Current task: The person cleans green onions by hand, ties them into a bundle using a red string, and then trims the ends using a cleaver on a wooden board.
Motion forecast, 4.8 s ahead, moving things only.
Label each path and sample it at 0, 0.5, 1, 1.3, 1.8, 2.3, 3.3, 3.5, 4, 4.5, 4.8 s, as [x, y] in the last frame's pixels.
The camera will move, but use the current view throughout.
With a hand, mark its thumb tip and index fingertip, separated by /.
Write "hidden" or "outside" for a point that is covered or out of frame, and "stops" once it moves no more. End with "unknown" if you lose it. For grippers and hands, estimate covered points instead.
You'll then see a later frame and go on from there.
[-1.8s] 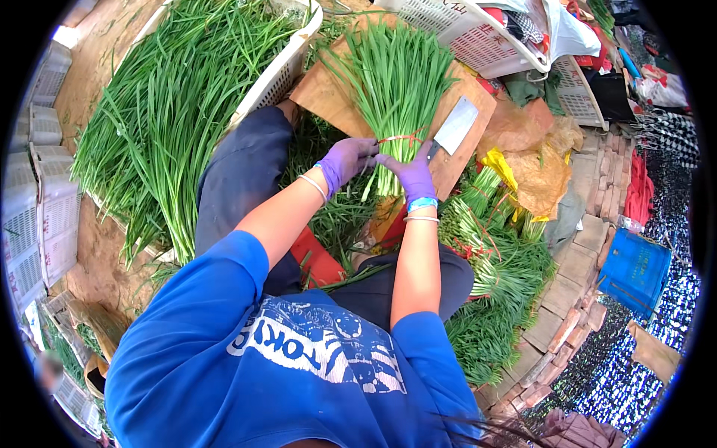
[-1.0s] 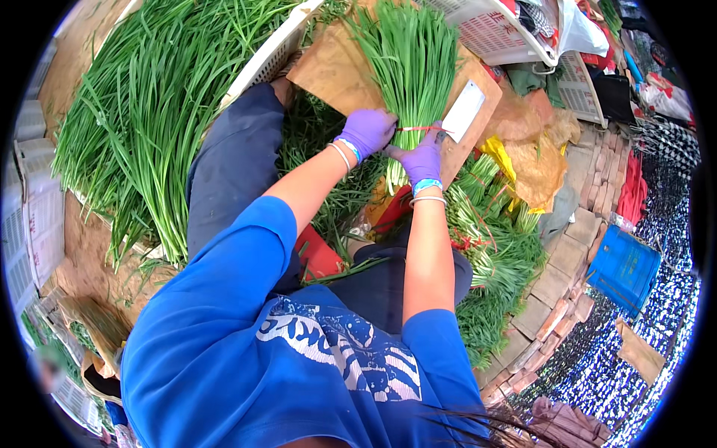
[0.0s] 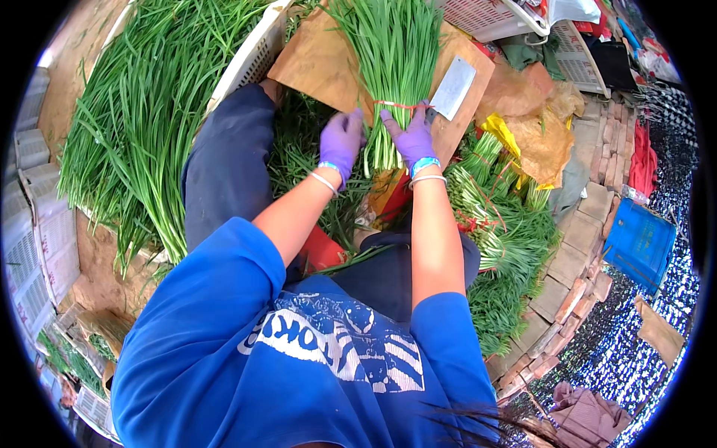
bundle of green onions: [392, 73] [387, 60] [373, 65] [379, 58] [366, 58] outside [452, 42] [415, 50] [410, 45] [401, 53] [403, 48]
red string: [397, 105] [388, 95] [370, 95] [374, 88] [351, 87] hidden hidden hidden [366, 44] [370, 83] [365, 82]
left hand: [367, 118]/[364, 124] [339, 270]/[334, 266] [92, 216]/[86, 201] [314, 112]/[302, 94] [358, 86]/[380, 94] [428, 45]/outside [389, 74]/[390, 24] [371, 82]/[369, 32] [358, 83]/[365, 18] [355, 77]/[356, 39] [357, 69]/[357, 42]
right hand: [380, 119]/[427, 102] [373, 109]/[420, 93] [399, 89]/[410, 98] [398, 86]/[388, 93] [378, 83]/[361, 90] [421, 54]/[430, 26] [400, 76]/[389, 76] [408, 119]/[395, 115] [381, 54]/[385, 44] [382, 102]/[372, 112] [374, 115]/[364, 129]

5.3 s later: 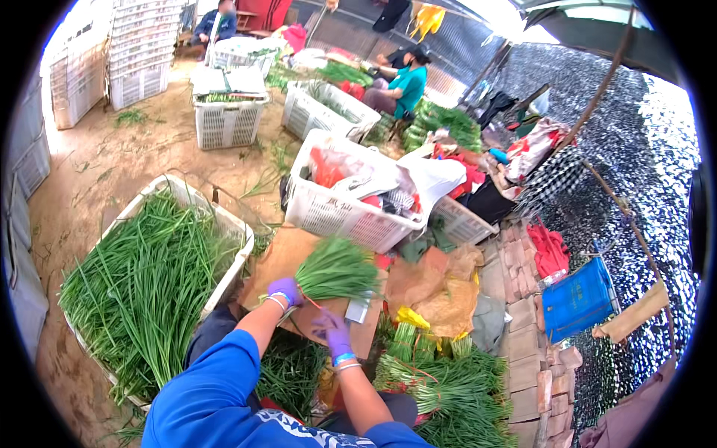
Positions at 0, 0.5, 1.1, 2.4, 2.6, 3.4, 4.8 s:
bundle of green onions: [327, 274] [294, 324] [287, 360] [303, 345] [297, 361] [256, 256] [263, 278]
cleaver with black handle: [356, 312] [356, 312] [356, 312] [356, 312] [356, 312] [356, 312] [355, 297]
red string: [310, 300] [288, 368] hidden [303, 377] [300, 381] [307, 280] hidden
left hand: [303, 298]/[296, 289] [292, 378]/[306, 372] [290, 367]/[300, 374] [312, 376]/[316, 377] [312, 385]/[316, 385] [300, 358]/[293, 349] [318, 312]/[319, 294]
right hand: [328, 318]/[324, 313] [322, 382]/[300, 377] [299, 379]/[280, 380] [309, 386]/[292, 388] [311, 401]/[298, 401] [320, 303]/[324, 262] [350, 328]/[354, 332]

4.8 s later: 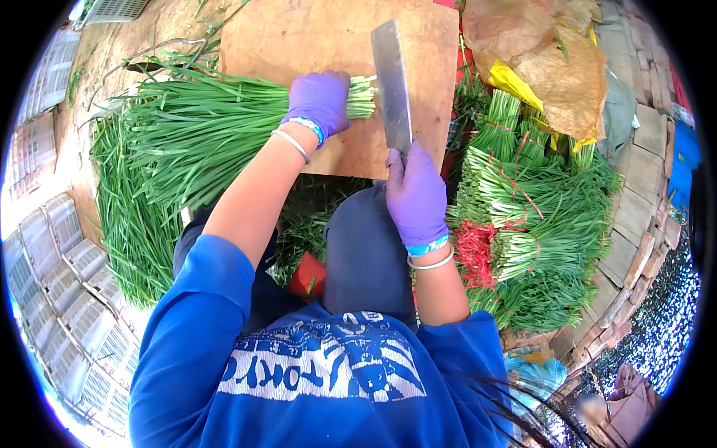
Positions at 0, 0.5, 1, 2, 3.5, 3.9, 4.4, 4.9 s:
bundle of green onions: [241, 121] [243, 121] [237, 118] [206, 120] [307, 367] [336, 320] [324, 316] [258, 310]
cleaver with black handle: [393, 95] [373, 105] [367, 82] [340, 88] [363, 128] stops
left hand: [348, 119]/[340, 89] [347, 112]/[342, 90] [352, 112]/[343, 83] [321, 103]/[310, 67] [329, 369]/[297, 384] [342, 321]/[328, 312] [337, 318]/[315, 312] [282, 311]/[240, 305]
right hand: [395, 158]/[405, 160] [377, 158]/[380, 154] [372, 134]/[381, 131] [352, 129]/[354, 126] [333, 379]/[311, 338] [358, 309]/[346, 302] [335, 329]/[335, 281] [498, 254]/[479, 199]

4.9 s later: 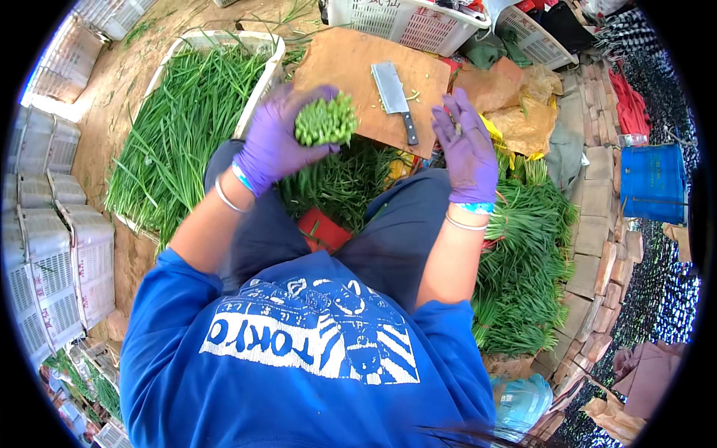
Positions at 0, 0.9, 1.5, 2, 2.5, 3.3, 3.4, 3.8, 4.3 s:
bundle of green onions: [326, 123] [288, 75] [317, 81] [309, 81] [369, 95] [364, 188] [361, 203] [354, 210] [336, 203]
red string: hidden hidden hidden hidden hidden [432, 214] [424, 239] [377, 201] hidden
left hand: [333, 145]/[332, 97] [335, 105]/[357, 67] [354, 115]/[371, 79] [351, 115]/[367, 80] [381, 102]/[377, 48] [368, 221]/[411, 206] [371, 261]/[410, 261] [370, 273]/[400, 274] [398, 265]/[439, 225]
right hand: [472, 116]/[459, 99] [377, 119]/[379, 115] [379, 140]/[396, 131] [365, 124]/[365, 126] [354, 127]/[390, 90] [484, 234]/[505, 212] [506, 259]/[509, 243] [404, 228]/[425, 201] [454, 234]/[431, 233]

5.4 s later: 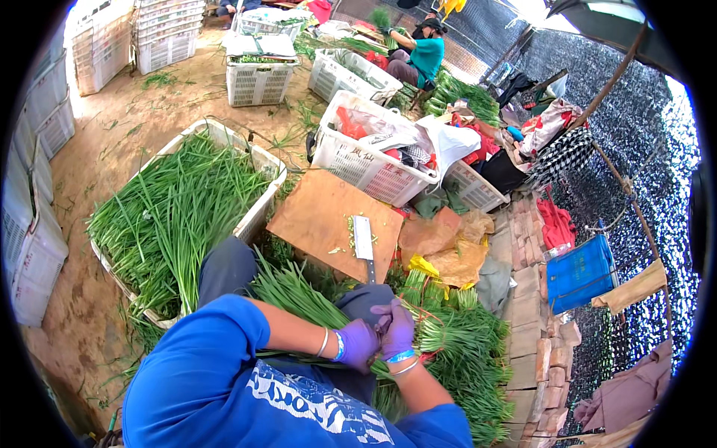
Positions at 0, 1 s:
left hand: [365, 368]/[367, 352] [355, 370]/[377, 336]
right hand: [400, 301]/[380, 310] [375, 314]/[360, 317]

